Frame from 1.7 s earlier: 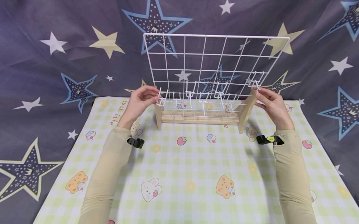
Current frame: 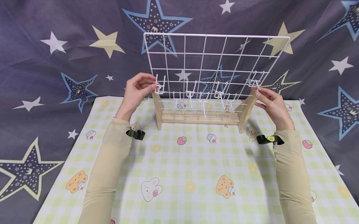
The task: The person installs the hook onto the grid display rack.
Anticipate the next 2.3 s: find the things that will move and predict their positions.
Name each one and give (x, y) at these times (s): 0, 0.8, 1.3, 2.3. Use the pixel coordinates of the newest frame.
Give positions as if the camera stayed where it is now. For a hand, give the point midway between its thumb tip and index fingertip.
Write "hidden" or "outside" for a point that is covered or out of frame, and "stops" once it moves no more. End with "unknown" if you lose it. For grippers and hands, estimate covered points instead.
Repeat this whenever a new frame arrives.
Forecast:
white wire hook: (160, 88) (157, 79) (158, 77) (160, 80)
left hand: (152, 83) (149, 75) (150, 73) (151, 84)

